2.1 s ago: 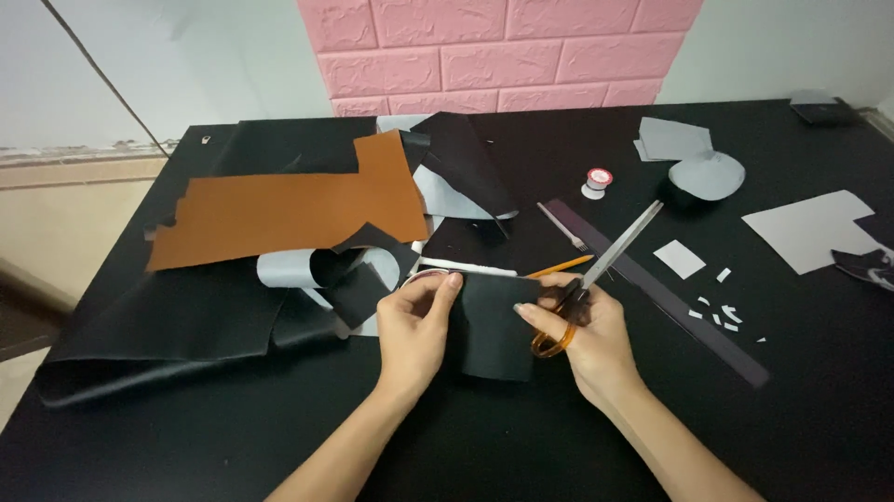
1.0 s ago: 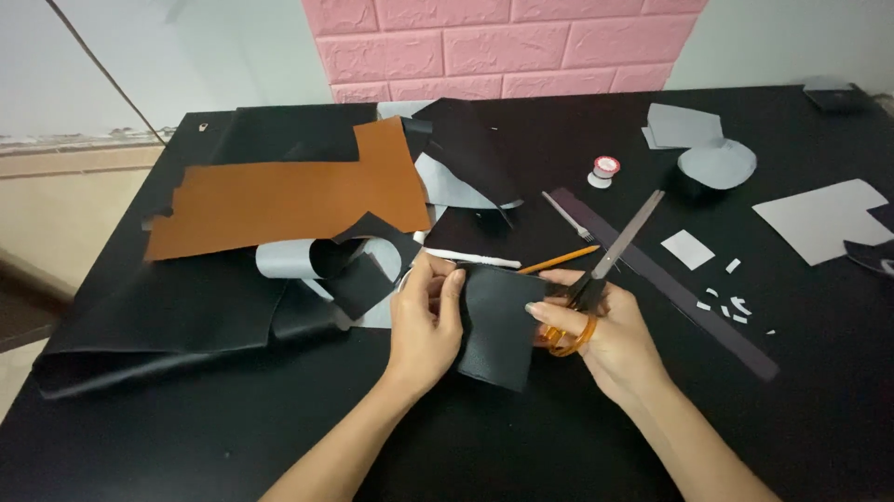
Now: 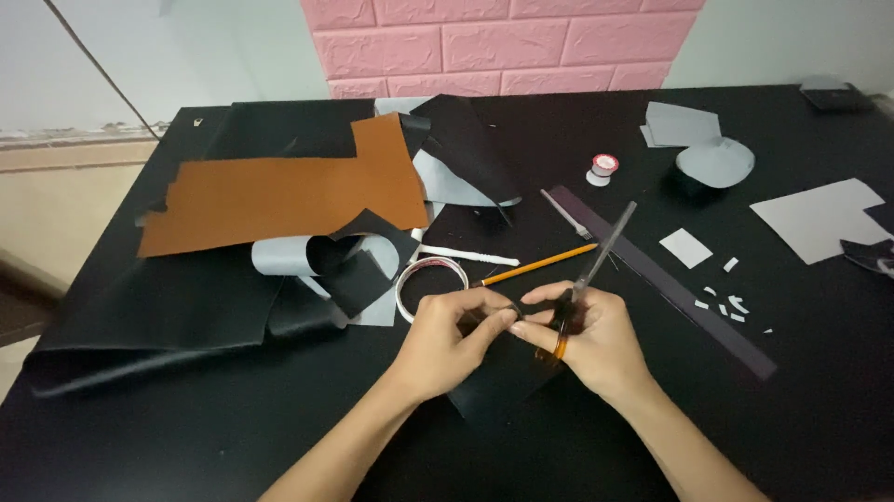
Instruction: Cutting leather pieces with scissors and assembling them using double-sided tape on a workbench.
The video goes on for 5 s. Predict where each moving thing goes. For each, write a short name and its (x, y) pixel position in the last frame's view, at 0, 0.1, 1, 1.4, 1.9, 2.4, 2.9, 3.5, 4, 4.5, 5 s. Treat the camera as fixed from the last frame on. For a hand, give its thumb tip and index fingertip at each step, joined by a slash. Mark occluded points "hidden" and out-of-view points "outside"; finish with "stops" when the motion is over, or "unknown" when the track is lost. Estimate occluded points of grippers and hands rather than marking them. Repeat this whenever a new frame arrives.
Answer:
black leather pouch piece: (496, 363) (494, 366) (483, 290) (479, 296) (494, 320) (499, 323) (492, 318) (471, 297) (464, 289) (473, 297) (514, 332)
orange-handled scissors: (578, 287) (576, 286) (614, 286) (602, 280) (609, 278) (623, 278) (606, 275) (582, 288) (574, 292) (578, 288) (599, 287)
left hand: (512, 311)/(521, 312) (507, 310)/(519, 306) (490, 276)/(489, 272) (480, 281)/(480, 279) (497, 305)/(496, 303) (524, 319)/(510, 303) (522, 323)/(507, 294) (497, 299)/(482, 272) (491, 290)/(474, 266) (499, 293)/(476, 273) (511, 345)/(527, 309)
right hand: (516, 329)/(521, 298) (515, 329)/(520, 292) (535, 309)/(568, 303) (539, 294)/(552, 283) (540, 300)/(556, 279) (540, 290)/(569, 290) (535, 300)/(554, 288) (525, 334)/(535, 308) (515, 347)/(519, 315) (523, 326)/(539, 314) (557, 301)/(571, 298)

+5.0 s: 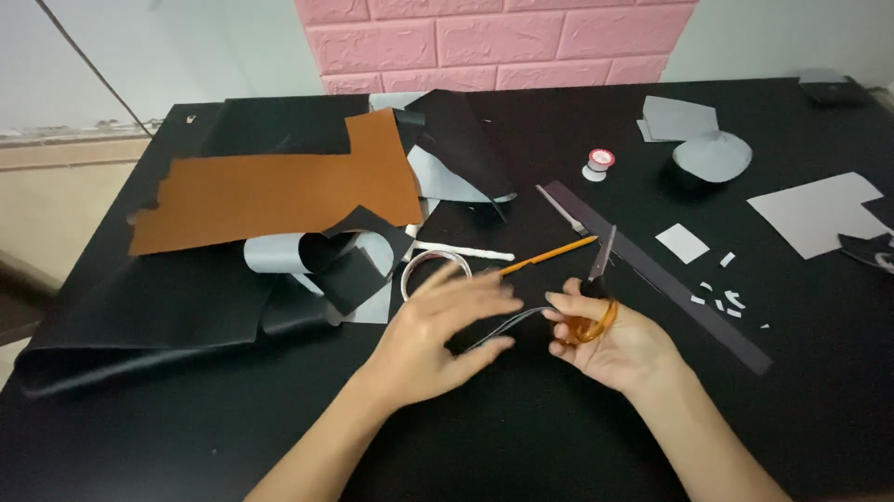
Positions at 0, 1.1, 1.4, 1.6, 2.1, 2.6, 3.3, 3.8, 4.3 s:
black leather pouch piece: (508, 329) (503, 332) (504, 334) (504, 331) (486, 292) (465, 295) (475, 339) (491, 337) (504, 332)
orange-handled scissors: (595, 283) (633, 273) (632, 273) (635, 276) (624, 286) (596, 296) (580, 291) (613, 333) (614, 357)
left hand: (505, 342)/(521, 305) (486, 308)/(489, 281) (492, 302)/(492, 276) (502, 308)/(498, 275) (514, 301)/(486, 274) (439, 258)/(444, 268) (490, 294)/(465, 290) (505, 354)/(501, 322) (441, 309)/(506, 293)
right hand: (553, 297)/(566, 295) (554, 299)/(575, 284) (555, 301)/(587, 290) (559, 294)/(594, 289) (548, 284)/(585, 292) (522, 305)/(556, 310) (516, 327)/(533, 301) (532, 325)/(520, 308) (555, 344)/(553, 347)

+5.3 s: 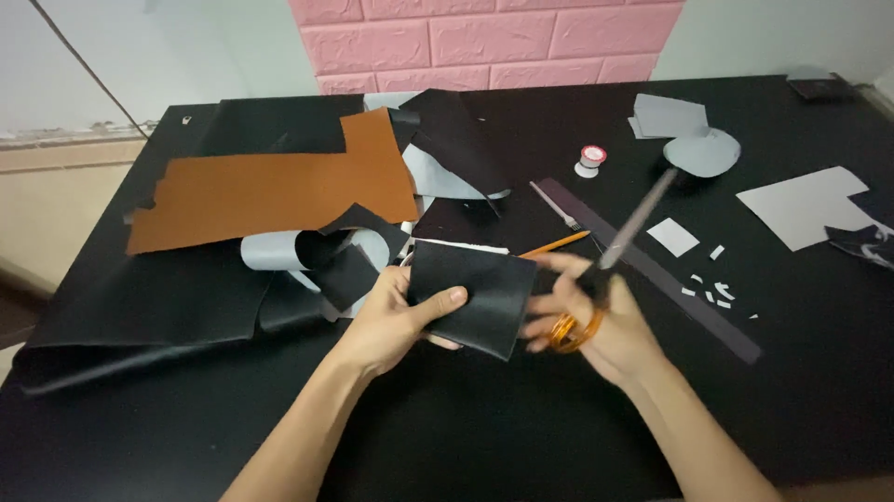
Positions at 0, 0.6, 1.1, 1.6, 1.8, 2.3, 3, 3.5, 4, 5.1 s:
black leather pouch piece: (472, 297) (445, 263) (431, 243) (427, 244) (426, 244) (426, 244) (422, 242) (431, 250) (445, 258) (441, 257)
orange-handled scissors: (603, 266) (561, 275) (514, 303) (512, 306) (510, 302) (515, 313) (510, 299) (513, 301) stops
left hand: (471, 285)/(473, 286) (450, 253)/(448, 262) (427, 250)/(427, 254) (423, 250)/(418, 271) (424, 250)/(425, 270) (423, 250)/(427, 265) (418, 249)/(423, 272) (426, 257)/(427, 263) (439, 255)/(448, 256) (439, 253)/(449, 255)
right hand: (557, 273)/(538, 256) (531, 288)/(527, 275) (493, 333)/(481, 311) (490, 331)/(482, 311) (491, 329)/(485, 310) (489, 333)/(488, 318) (487, 328)/(493, 317) (485, 331)/(501, 320) (485, 311)/(496, 301) (486, 320)/(502, 311)

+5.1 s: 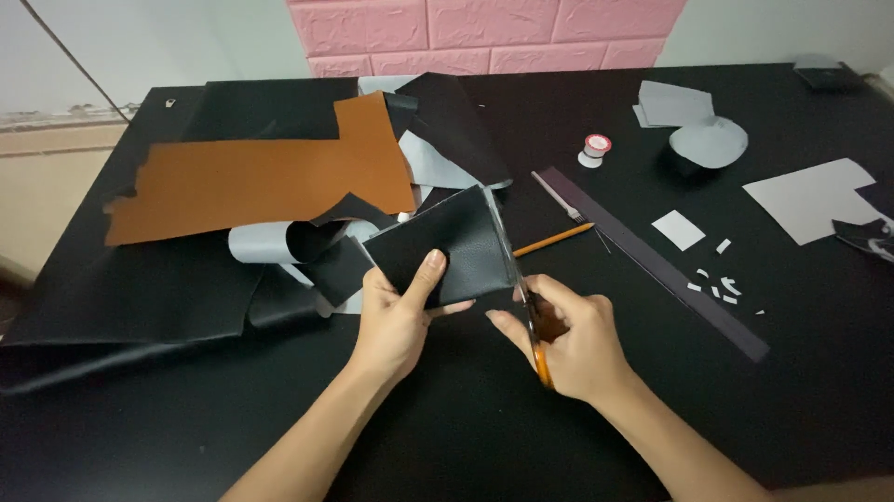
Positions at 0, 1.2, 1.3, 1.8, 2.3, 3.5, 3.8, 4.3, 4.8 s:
black leather pouch piece: (443, 250) (462, 262) (466, 263) (467, 263) (464, 255) (503, 293) (533, 300) (517, 314) (515, 322)
orange-handled scissors: (524, 291) (528, 282) (530, 280) (532, 282) (616, 245) stops
left hand: (441, 245)/(451, 248) (459, 257)/(467, 252) (458, 260)/(465, 256) (464, 262)/(473, 255) (442, 238)/(463, 248) (479, 305)/(518, 296) (495, 334)/(547, 308) (491, 282)/(497, 268) (494, 286)/(491, 271)
right hand: (490, 316)/(506, 306) (503, 307)/(507, 292) (506, 307)/(511, 291) (515, 310)/(516, 288) (602, 265)/(630, 248) (569, 252)/(564, 254) (536, 278)/(525, 257) (534, 301)/(521, 273) (543, 308)/(527, 286)

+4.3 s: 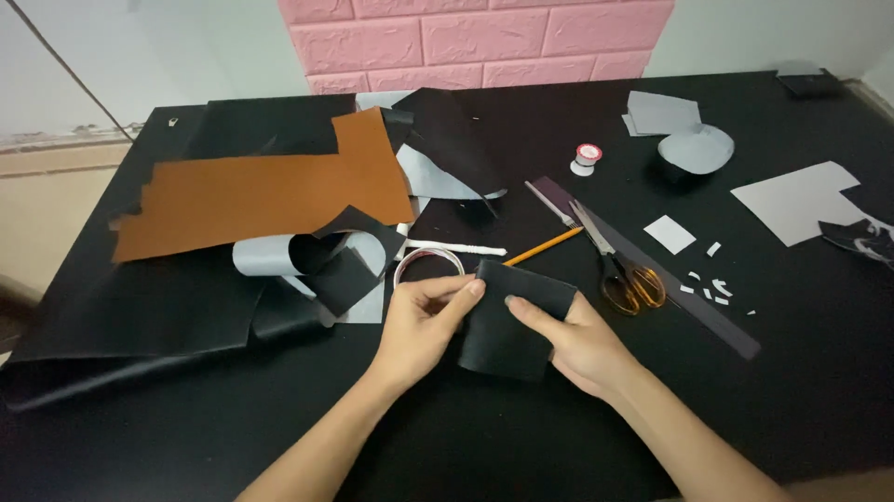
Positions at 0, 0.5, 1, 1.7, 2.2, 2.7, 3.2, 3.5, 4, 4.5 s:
black leather pouch piece: (514, 321) (512, 329) (505, 338) (483, 336) (473, 330) (478, 336) (479, 333) (492, 316) (495, 313) (501, 312)
left hand: (488, 290)/(493, 276) (490, 294)/(487, 279) (480, 276)/(492, 289) (447, 270)/(453, 288) (440, 265)/(447, 277) (469, 281)/(461, 291) (446, 263)/(456, 293) (448, 259)/(456, 265) (453, 270)/(454, 276) (464, 282)/(461, 275)
right hand: (530, 307)/(517, 280) (539, 315)/(523, 293) (523, 320)/(520, 318) (503, 311)/(499, 351) (510, 297)/(508, 328) (524, 304)/(523, 333) (523, 302)/(518, 330) (533, 288)/(524, 299) (535, 282)/(526, 299) (540, 276)/(533, 311)

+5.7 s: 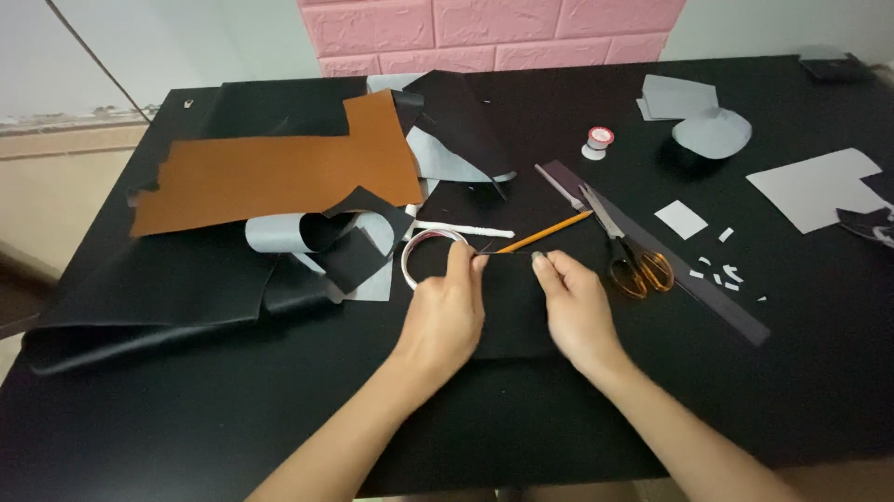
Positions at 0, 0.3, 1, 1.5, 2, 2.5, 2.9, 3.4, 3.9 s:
black leather pouch piece: (513, 305) (508, 312) (520, 310) (535, 322) (528, 332) (519, 345) (510, 387) (459, 464) (482, 333)
left hand: (477, 262)/(476, 269) (450, 261)/(474, 285) (408, 224)/(431, 252) (395, 207)/(426, 225) (373, 197)/(402, 203) (411, 215)/(425, 210) (420, 220)/(425, 213) stops
right hand: (540, 263)/(530, 285) (543, 258)/(525, 289) (552, 258)/(539, 284) (540, 313)/(564, 286) (540, 284)/(558, 267) (532, 277)/(544, 266) (532, 298)/(512, 289) (496, 393)/(454, 378) (520, 332)/(524, 291)

